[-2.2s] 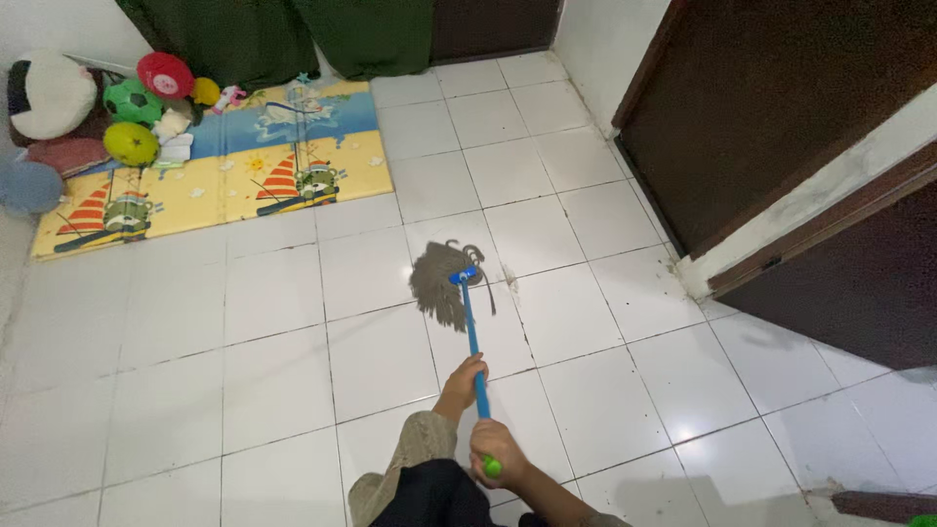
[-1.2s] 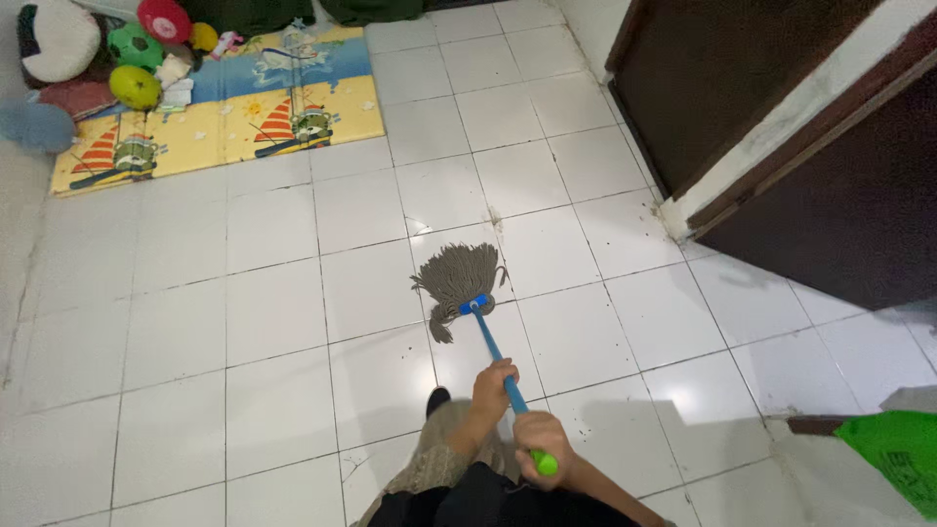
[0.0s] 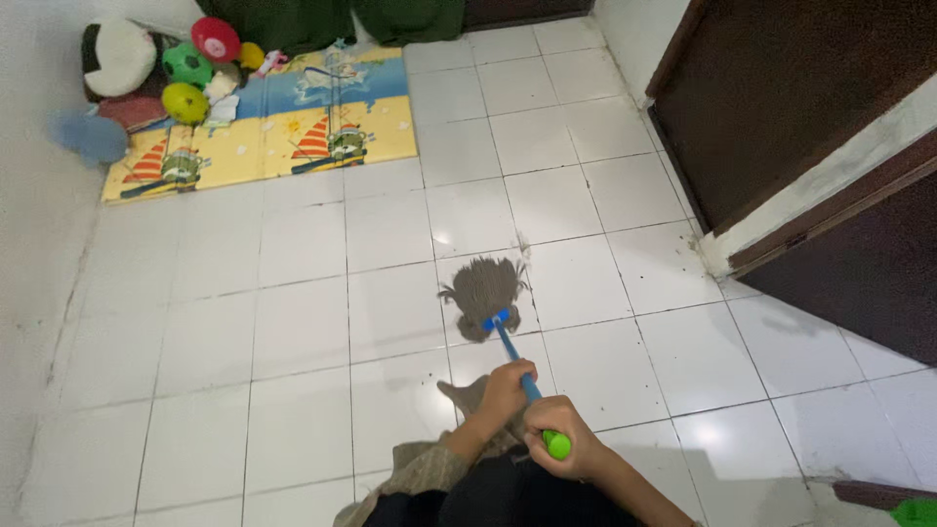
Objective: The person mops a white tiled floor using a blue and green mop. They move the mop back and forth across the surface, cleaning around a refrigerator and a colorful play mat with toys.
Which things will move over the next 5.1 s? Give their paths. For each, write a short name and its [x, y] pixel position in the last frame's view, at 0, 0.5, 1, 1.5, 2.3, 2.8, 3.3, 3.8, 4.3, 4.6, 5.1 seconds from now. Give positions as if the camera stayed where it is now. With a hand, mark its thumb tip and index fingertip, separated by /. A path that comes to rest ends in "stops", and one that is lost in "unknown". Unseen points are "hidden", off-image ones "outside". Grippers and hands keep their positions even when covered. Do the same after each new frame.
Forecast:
blue-handled string mop: [511, 350] [517, 398] [505, 276] [542, 315] [550, 391] [529, 257] [549, 313] [598, 420] [583, 357] [552, 284] [582, 306]
left hand: [531, 383]/[531, 378] [543, 432]/[540, 431] [513, 309]/[514, 307] [558, 350]/[560, 345] [569, 423]/[565, 426] [546, 286]/[547, 283] [574, 352]/[565, 347] [606, 441]/[608, 440] [602, 383]/[599, 381] [572, 324]/[573, 322] [610, 353]/[598, 348]
right hand: [533, 441]/[548, 441] outside [478, 390]/[483, 388] [575, 387]/[591, 386] [577, 501]/[594, 504] [548, 327]/[558, 331] [586, 417]/[599, 414] outside [633, 439]/[651, 446] [584, 384]/[602, 388] [628, 422]/[644, 421]

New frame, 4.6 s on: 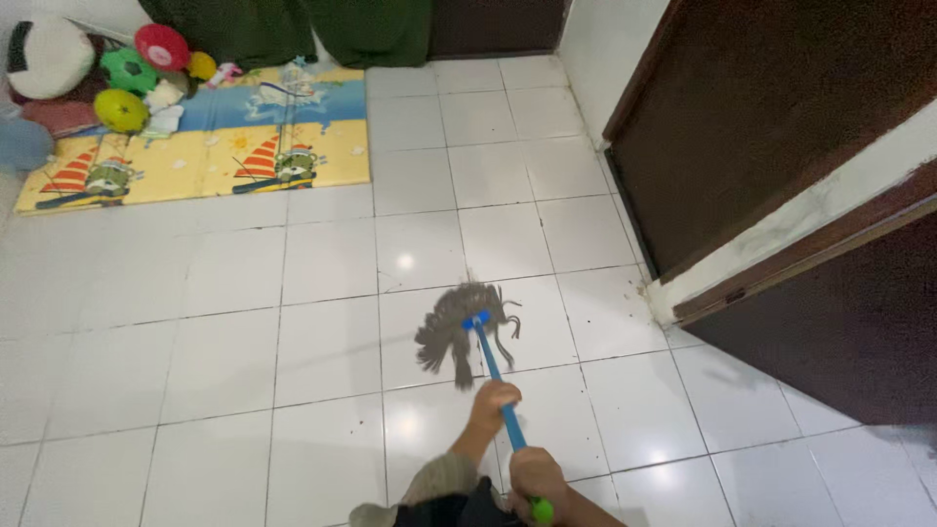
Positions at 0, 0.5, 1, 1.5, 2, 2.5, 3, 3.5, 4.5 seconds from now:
blue-handled string mop: [492, 366] [520, 394] [588, 510] [543, 393] [574, 373] [680, 458] [612, 361] [600, 288] [647, 317]
left hand: [515, 404]/[516, 403] [553, 437]/[540, 432] outside [549, 425]/[549, 425] [595, 411]/[588, 406] [683, 489]/[686, 482] [612, 398]/[615, 395] [602, 317]/[608, 313] [652, 365]/[655, 363]
right hand: [510, 491]/[528, 497] outside outside outside [624, 507]/[645, 506] outside [651, 505]/[667, 505] [621, 384]/[634, 387] [711, 413]/[723, 416]

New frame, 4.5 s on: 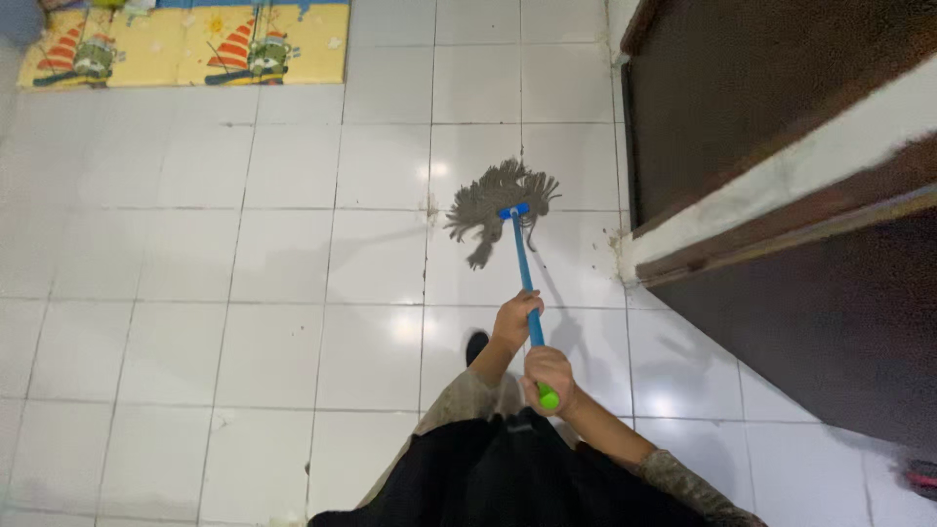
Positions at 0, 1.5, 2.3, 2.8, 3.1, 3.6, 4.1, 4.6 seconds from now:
blue-handled string mop: [523, 263] [557, 257] [552, 4] [572, 105] [574, 99] outside outside [577, 61]
left hand: [535, 312]/[537, 310] [569, 317]/[572, 307] [563, 79]/[568, 70] [616, 174]/[601, 178] [614, 176]/[603, 178] [576, 18]/[568, 19] [566, 4]/outside [621, 145]/[608, 143]
right hand: [524, 375]/[535, 380] [562, 364]/[577, 369] [538, 53]/[543, 59] [584, 172]/[594, 176] [595, 185]/[607, 188] [553, 16]/[562, 20] outside [601, 152]/[618, 151]

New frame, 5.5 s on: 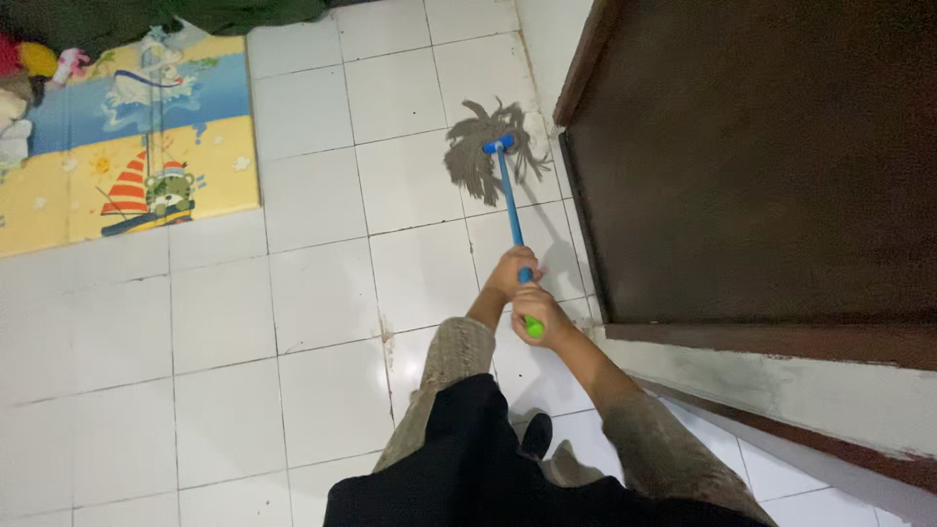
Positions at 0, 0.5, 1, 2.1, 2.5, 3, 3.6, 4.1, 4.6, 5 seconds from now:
blue-handled string mop: [509, 199] [547, 302] [575, 404] outside [556, 499] [455, 342] outside [429, 415] outside outside
left hand: [543, 272]/[531, 273] [593, 366]/[588, 356] [613, 436]/[613, 426] outside outside [494, 363]/[481, 367] outside [466, 444]/[461, 450] [517, 526]/outside outside
right hand: [515, 317]/[526, 319] [595, 456]/[614, 461] outside outside outside [474, 490]/[488, 495] outside outside outside outside

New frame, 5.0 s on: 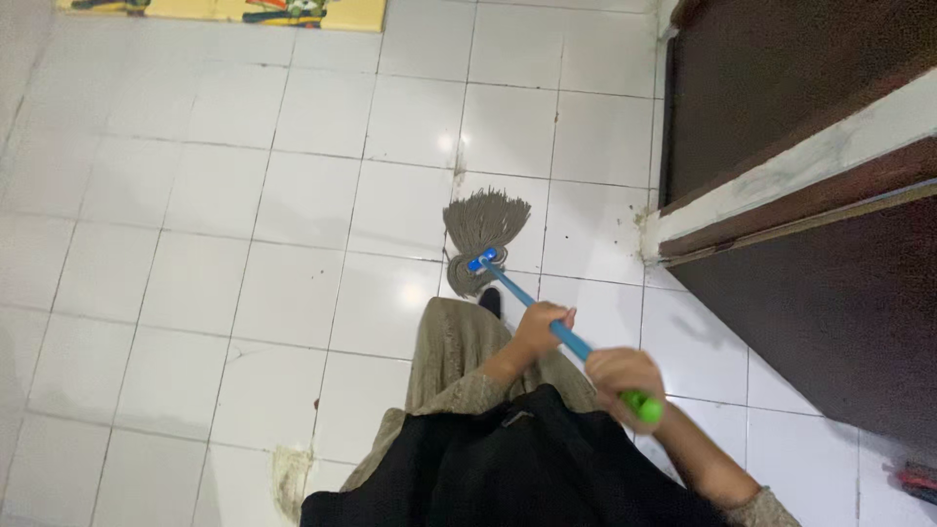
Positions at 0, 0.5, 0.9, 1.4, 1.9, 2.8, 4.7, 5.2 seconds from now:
blue-handled string mop: [527, 300] [459, 241] [397, 104] [437, 232] [403, 223] [350, 166] [329, 80] [292, 113]
left hand: [574, 314]/[563, 325] [500, 274]/[493, 282] [434, 163]/[425, 161] [488, 274]/[482, 272] [448, 260]/[445, 261] [401, 219]/[398, 216] [375, 125]/[372, 134] [338, 137]/[329, 142]
right hand: [594, 388]/[604, 403] [492, 345]/[509, 345] [406, 200]/[414, 200] [506, 325]/[507, 319] [465, 317]/[462, 313] [388, 251]/[394, 256] [334, 108]/[344, 104] [308, 155]/[314, 151]

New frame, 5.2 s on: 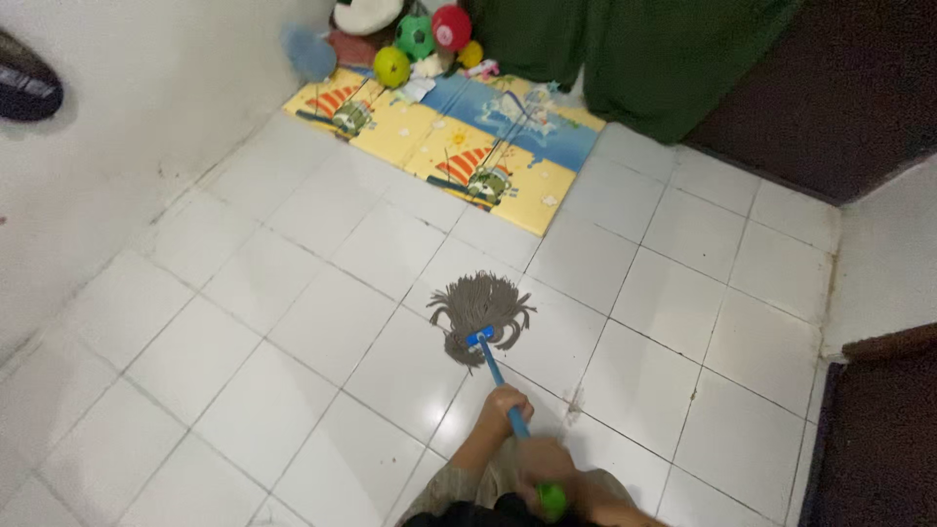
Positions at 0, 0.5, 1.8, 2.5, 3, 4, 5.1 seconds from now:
blue-handled string mop: [498, 376] [465, 300] [440, 427] [383, 300] [368, 388] [351, 489] outside
left hand: [529, 405]/[518, 410] [487, 329]/[487, 336] [483, 460]/[470, 468] [421, 341]/[409, 337] [416, 411]/[399, 411] outside outside
right hand: [519, 470]/[532, 473] [462, 400]/[471, 401] outside [367, 372]/[377, 377] [336, 478]/[350, 486] outside outside

